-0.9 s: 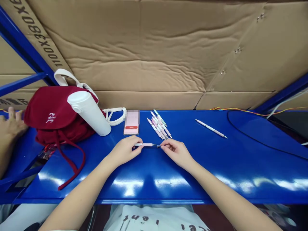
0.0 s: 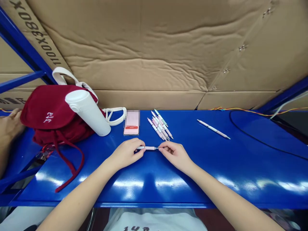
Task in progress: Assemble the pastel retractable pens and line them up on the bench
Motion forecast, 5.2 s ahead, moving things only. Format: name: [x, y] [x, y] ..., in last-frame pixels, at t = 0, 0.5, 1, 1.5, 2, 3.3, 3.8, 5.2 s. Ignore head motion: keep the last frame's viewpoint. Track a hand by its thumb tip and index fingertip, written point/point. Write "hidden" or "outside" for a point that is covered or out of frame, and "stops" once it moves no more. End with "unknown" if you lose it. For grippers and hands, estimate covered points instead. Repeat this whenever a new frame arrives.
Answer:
pink and white pen: [142, 148] [142, 148] [139, 146] [141, 149] [143, 148] [145, 149] [147, 150] [149, 134]
left hand: [144, 149]/[146, 148] [145, 150]/[146, 149] [142, 148]/[142, 147] [143, 151]/[145, 150] [144, 150]/[146, 149] [147, 152]/[149, 152] [148, 151]/[150, 150] [142, 145]/[143, 140]
right hand: [161, 148]/[159, 150] [159, 151]/[157, 146] [163, 149]/[161, 149] [160, 152]/[159, 152] [158, 149]/[157, 150] [159, 153]/[159, 151] [162, 151]/[159, 152] [158, 144]/[167, 150]

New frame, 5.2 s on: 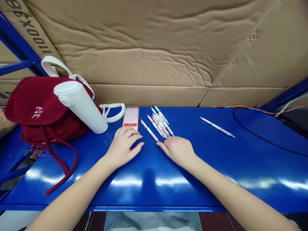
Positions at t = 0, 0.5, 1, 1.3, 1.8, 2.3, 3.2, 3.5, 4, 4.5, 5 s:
pink and white pen: [217, 127] [213, 128] [154, 141] [152, 144] [146, 143] [145, 143] [145, 146] [145, 147] [145, 147] [144, 147] [141, 143]
small metal pen tip: hidden hidden hidden hidden hidden hidden hidden hidden hidden [161, 147] [165, 141]
left hand: [141, 143]/[142, 138] [146, 146]/[148, 142] [151, 143]/[152, 139] [150, 145]/[149, 144] [150, 145]/[148, 143] [149, 145]/[146, 145] [151, 149]/[145, 148] [150, 148]/[146, 148] [150, 149]/[145, 149] [150, 149]/[144, 149] [146, 145]/[142, 144]
right hand: [158, 143]/[168, 148] [214, 129]/[215, 130] [157, 146]/[154, 142] [160, 145]/[160, 147] [162, 147]/[162, 150] [162, 146]/[162, 147] [160, 148]/[162, 148] [161, 145]/[161, 150] [161, 149]/[161, 149] [161, 150]/[161, 149] [167, 143]/[167, 145]

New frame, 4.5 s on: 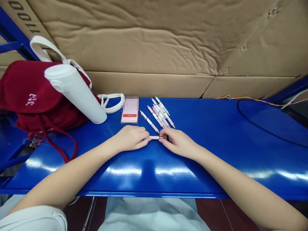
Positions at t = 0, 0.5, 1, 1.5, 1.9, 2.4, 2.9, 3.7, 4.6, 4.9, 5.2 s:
pink and white pen: [144, 137] [141, 134] [139, 133] [138, 133] [139, 133] [140, 133] [141, 132] [144, 134] [143, 130] stops
small metal pen tip: [161, 137] [165, 132] [156, 142] [159, 144] [161, 146] [161, 146] [161, 146] [161, 146] [160, 143] [168, 124] [167, 125]
left hand: [150, 139]/[143, 139] [145, 135]/[142, 135] [154, 144]/[152, 142] [153, 142]/[151, 141] [143, 135]/[143, 131] [141, 134]/[142, 133] [142, 133]/[144, 133] [146, 135]/[148, 133] [144, 131]/[147, 130] stops
right hand: [161, 140]/[161, 140] [167, 134]/[167, 135] [157, 144]/[156, 144] [159, 146]/[157, 139] [165, 136]/[162, 136] [164, 138]/[161, 140] [167, 136]/[165, 136] [162, 136]/[161, 132] [161, 144]/[161, 145] [171, 124]/[166, 124] [167, 126]/[168, 126]

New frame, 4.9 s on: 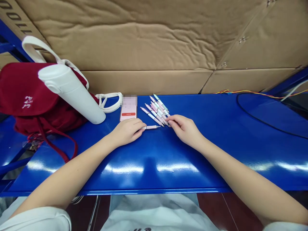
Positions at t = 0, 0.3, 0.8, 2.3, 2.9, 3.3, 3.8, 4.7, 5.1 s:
pink and white pen: [153, 117] [153, 117] [153, 117] [153, 117] [153, 117] [153, 117] [153, 117] [152, 125] [154, 120]
pink and white pen: [143, 128] [145, 129] [145, 129] [146, 129] [147, 129] [149, 132] [191, 108] stops
small metal pen tip: [167, 121] [166, 122] [163, 128] [161, 131] hidden hidden hidden hidden hidden
left hand: [143, 129]/[146, 128] [145, 130]/[148, 128] [145, 131]/[148, 128] [147, 130]/[149, 128] [147, 130]/[149, 127] [149, 136]/[151, 130] [148, 132]/[149, 120] [152, 136]/[153, 129] [156, 122]/[153, 120]
right hand: [170, 121]/[166, 121] [166, 123]/[167, 123] [164, 129]/[165, 126] [161, 132]/[161, 130] [160, 134]/[160, 132] [162, 137]/[164, 138] [196, 114]/[199, 117] [163, 111]/[166, 115] [162, 115]/[165, 120]

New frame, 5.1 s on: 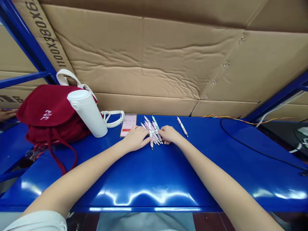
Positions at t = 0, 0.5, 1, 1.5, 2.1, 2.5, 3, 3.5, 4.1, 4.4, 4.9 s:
pink and white pen: [151, 137] [141, 132] [139, 129] stops
mint green and white pen: [157, 126] [160, 123] [147, 144] [145, 144] [145, 146] [145, 145] stops
left hand: [152, 139]/[149, 137] [145, 124]/[143, 123] [152, 147]/[149, 146] [149, 148]/[149, 145] [149, 149]/[148, 149] [149, 150]/[148, 149] [149, 150]/[150, 147] [147, 148]/[147, 147] [148, 150]/[150, 150] [147, 149]/[148, 149] [149, 149]/[149, 147]
right hand: [158, 132]/[160, 137] [163, 129]/[164, 136] [156, 144]/[157, 151] [153, 148]/[154, 149] [155, 147]/[157, 152] [155, 149]/[156, 149] [156, 150]/[155, 148] [160, 147]/[159, 147] [153, 149]/[151, 150] [156, 151]/[155, 149] [157, 146]/[156, 148]

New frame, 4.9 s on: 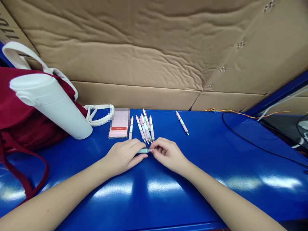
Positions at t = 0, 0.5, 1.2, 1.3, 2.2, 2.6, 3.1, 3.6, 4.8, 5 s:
mint green and white pen: [134, 151] [127, 145] [128, 147] [128, 147] [131, 148] [131, 149] stops
left hand: [144, 154]/[144, 149] [140, 147]/[138, 146] [141, 149]/[139, 147] [141, 149]/[139, 147] [142, 151]/[140, 148] [143, 152]/[141, 150] [142, 152]/[143, 149] [143, 153]/[143, 150] stops

